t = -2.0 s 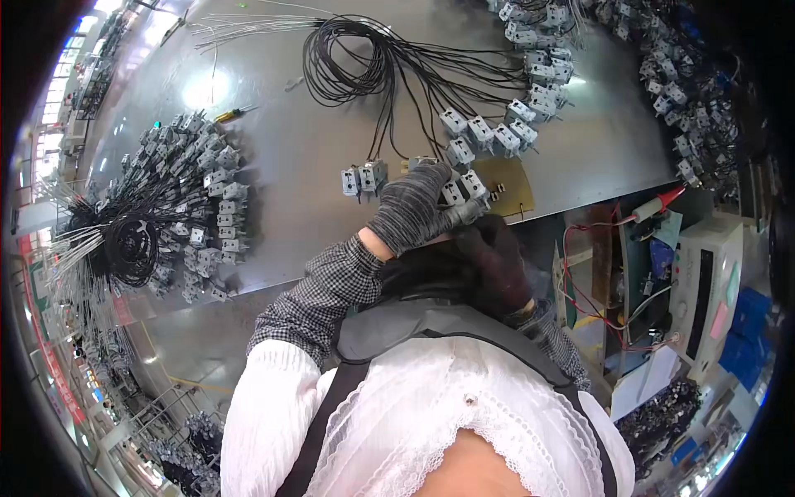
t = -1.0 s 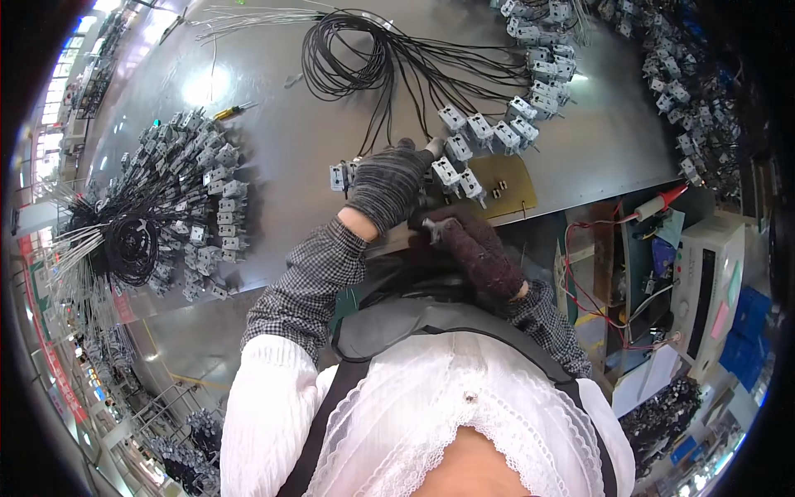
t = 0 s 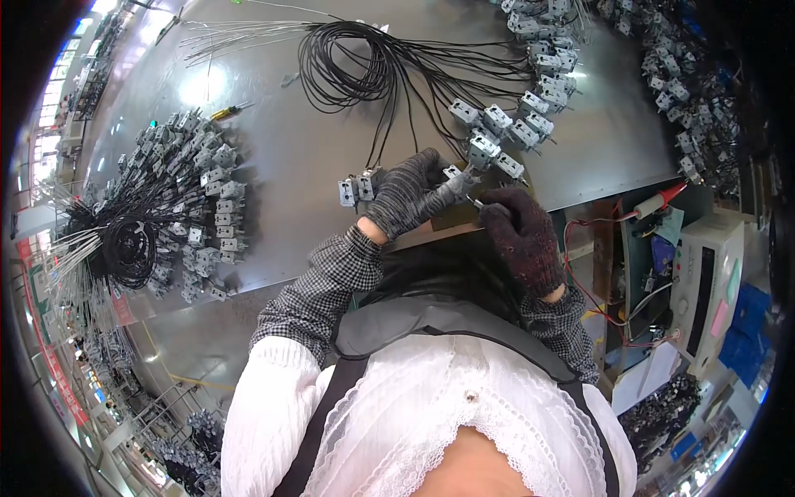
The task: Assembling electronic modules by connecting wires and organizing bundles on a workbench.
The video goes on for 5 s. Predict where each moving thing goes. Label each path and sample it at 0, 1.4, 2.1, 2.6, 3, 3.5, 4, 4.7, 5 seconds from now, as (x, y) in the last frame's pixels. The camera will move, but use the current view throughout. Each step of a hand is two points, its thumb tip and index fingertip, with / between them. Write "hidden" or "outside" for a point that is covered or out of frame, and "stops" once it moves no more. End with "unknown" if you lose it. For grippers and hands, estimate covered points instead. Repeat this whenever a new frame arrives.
black wire bundle with metal modules: (422, 87) (419, 85) (424, 85) (430, 91) (431, 90) (455, 74) (460, 63) (452, 64) (458, 67)
small metal adjusting tool: (479, 205) hidden (486, 174) hidden hidden hidden hidden hidden hidden
left hand: (463, 184)/(446, 175) (467, 195)/(453, 173) (438, 184)/(430, 154) (451, 187)/(445, 166) (463, 206)/(450, 177) (489, 197)/(462, 172) (490, 182)/(466, 161) (439, 206)/(431, 173) (466, 181)/(458, 160)
right hand: (489, 211)/(488, 196) (472, 221)/(483, 206) (480, 198)/(473, 178) (474, 220)/(475, 202) (467, 235)/(452, 232) (484, 224)/(486, 203) (511, 206)/(511, 183) (492, 174)/(486, 157) (501, 170)/(497, 155)

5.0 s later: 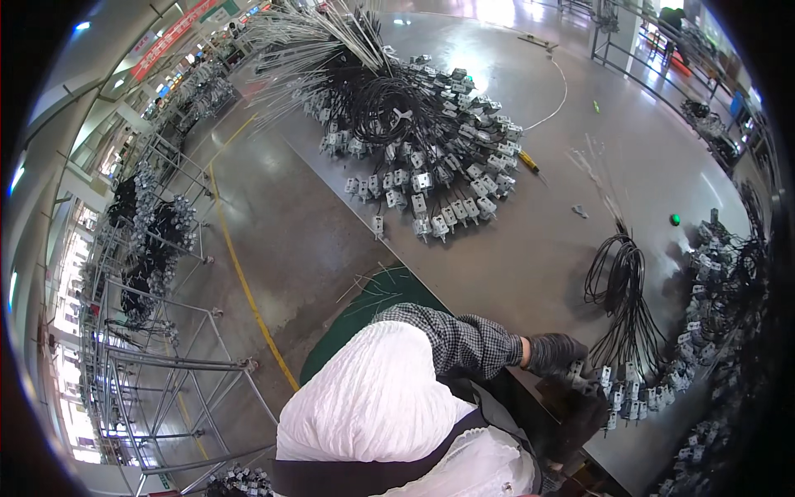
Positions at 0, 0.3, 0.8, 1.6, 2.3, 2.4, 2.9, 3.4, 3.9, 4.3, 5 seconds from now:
black wire bundle with metal modules: (634, 323) (630, 324) (627, 339) (627, 332) (628, 333) (629, 333) (659, 283) (486, 148) (522, 129) stops
tangled black wire bundle with metal modules: hidden hidden hidden hidden hidden hidden hidden hidden (719, 300) (719, 300) (725, 259)
small metal adjusting tool: hidden hidden hidden hidden (548, 403) (547, 404) (537, 398) (539, 385) (594, 366) (669, 371) hidden
left hand: (570, 382)/(580, 368) (579, 387)/(575, 367) (572, 398)/(575, 377) (569, 400)/(576, 373) (596, 276)/(595, 254) (611, 284)/(609, 266) (574, 166)/(587, 158) (500, 146)/(480, 109) (485, 189)/(494, 162) (475, 150)/(474, 126) (660, 254)/(668, 228)
right hand: (585, 398)/(591, 389) (574, 408)/(575, 400) (557, 406)/(562, 401) (543, 409)/(544, 404) (553, 405)/(534, 403) (555, 407)/(537, 405) (535, 405)/(526, 396) (545, 390)/(530, 383) (594, 375)/(588, 363) (670, 381)/(671, 372) (675, 291)/(684, 284)

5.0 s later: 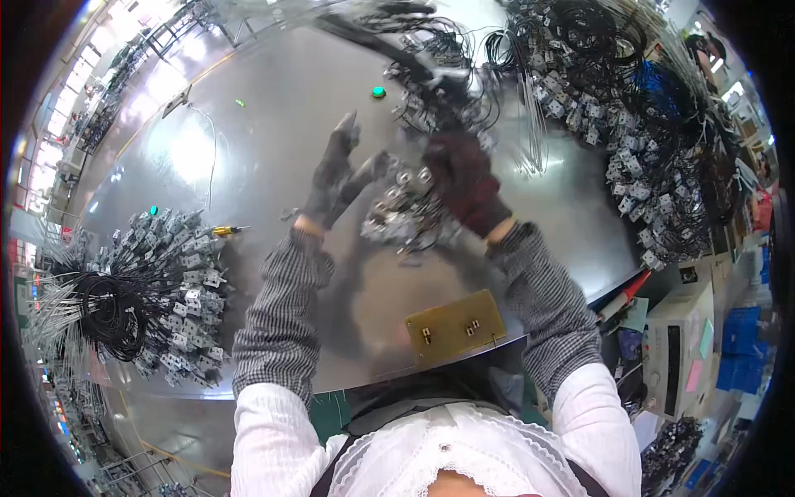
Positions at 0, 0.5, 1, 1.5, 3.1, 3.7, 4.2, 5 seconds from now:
black wire coil with metal modules: (420, 155) (355, 177) (369, 195) (313, 159) (376, 194) (254, 195) (303, 195) (196, 209)
tangled black wire bundle with metal modules: (441, 68) (387, 110) (453, 81) (507, 98) (518, 99) (519, 109) (525, 107) (528, 110)
left hand: (377, 152)/(361, 122) (337, 122)/(336, 103) (335, 158)/(334, 116) (272, 128)/(259, 115) (296, 146)/(323, 109) (178, 182)/(201, 158) (208, 171)/(214, 153) (120, 218)/(111, 194)
right hand: (428, 156)/(428, 141) (373, 71)/(369, 54) (413, 19)/outside (558, 28)/(550, 13) (420, 96)/(417, 88) (508, 123)/(511, 116) (479, 139)/(483, 133) (483, 130)/(494, 123)

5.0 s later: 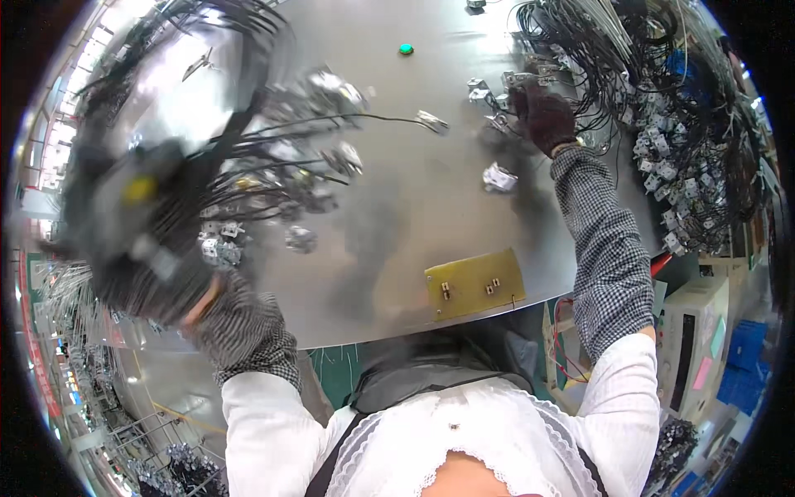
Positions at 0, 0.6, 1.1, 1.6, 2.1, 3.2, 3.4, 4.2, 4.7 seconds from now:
black wire coil with metal modules: (217, 155) (237, 208) (219, 266) (327, 206) (353, 228) (364, 208) (364, 208) (359, 231) (363, 234)
tangled black wire bundle with metal modules: (559, 75) (559, 132) stops
small metal adjusting tool: hidden hidden (482, 201) (449, 190) (403, 112) (484, 161) (473, 224) hidden hidden
left hand: (139, 164)/(130, 144) (90, 211)/(123, 121) (169, 243)/(178, 190) (381, 163)/(353, 144) (433, 203)/(416, 184) (396, 263)/(405, 203) (400, 318)/(417, 273) (468, 284)/(452, 264) (472, 285)/(449, 273)
right hand: (513, 91)/(524, 85) (514, 151)/(509, 143) (488, 203)/(483, 198) (458, 199)/(448, 190) (404, 111)/(406, 113) (492, 163)/(489, 156) (483, 226)/(478, 218) (425, 344)/(416, 325) (472, 310)/(474, 296)

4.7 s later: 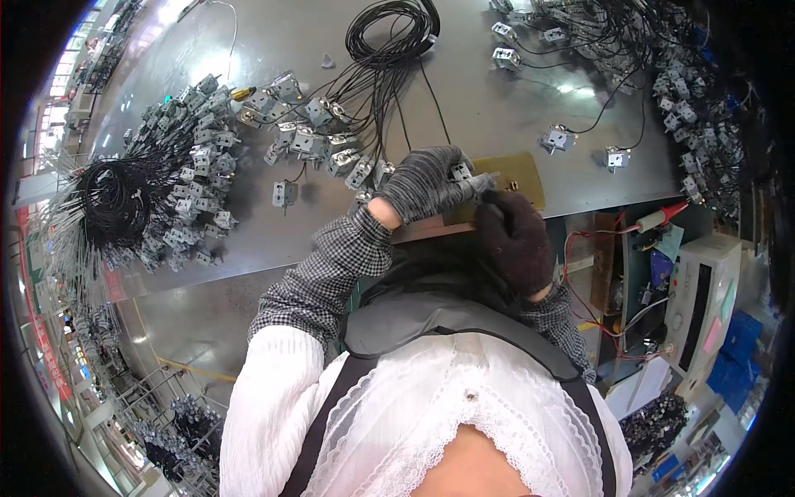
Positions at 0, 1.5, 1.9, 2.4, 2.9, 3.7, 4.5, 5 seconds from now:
small metal adjusting tool: hidden hidden (495, 216) (487, 198) (499, 184) hidden hidden (478, 215)
left hand: (489, 185)/(463, 176) (491, 202)/(463, 173) (492, 192)/(471, 161) (431, 196)/(432, 168) (475, 182)/(458, 168) (470, 194)/(464, 169) (487, 196)/(464, 169) (369, 121)/(355, 84)
right hand: (489, 214)/(490, 200) (472, 242)/(473, 227) (490, 231)/(475, 227) (500, 189)/(466, 190) (510, 187)/(503, 177) (482, 230)/(470, 226) (482, 225)/(494, 205) (509, 211)/(484, 219)

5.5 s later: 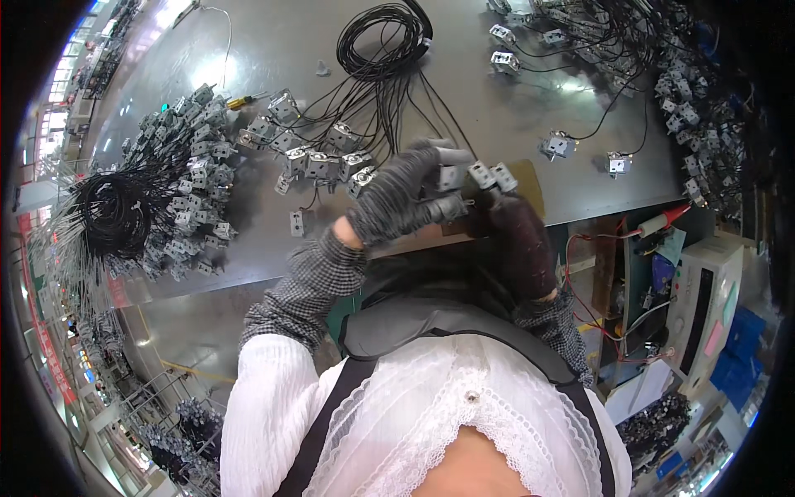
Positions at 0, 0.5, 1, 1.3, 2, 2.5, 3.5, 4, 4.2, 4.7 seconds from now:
small metal adjusting tool: (486, 201) (490, 204) (492, 210) (494, 214) (496, 223) (469, 229) hidden hidden hidden (496, 229)
left hand: (458, 202)/(461, 156) (470, 194)/(458, 174) (471, 207)/(460, 177) (481, 218)/(463, 181) (493, 205)/(479, 169) (319, 186)/(338, 146) (473, 199)/(460, 172) (479, 213)/(460, 184) (484, 214)/(457, 184) (482, 210)/(467, 161)
right hand: (485, 219)/(475, 205) (505, 212)/(498, 203) (476, 239)/(476, 226) (475, 244)/(482, 230) (506, 229)/(485, 234) (490, 229)/(458, 232) (482, 232)/(485, 209) (471, 242)/(480, 226) (471, 241)/(480, 225) (517, 223)/(486, 227)

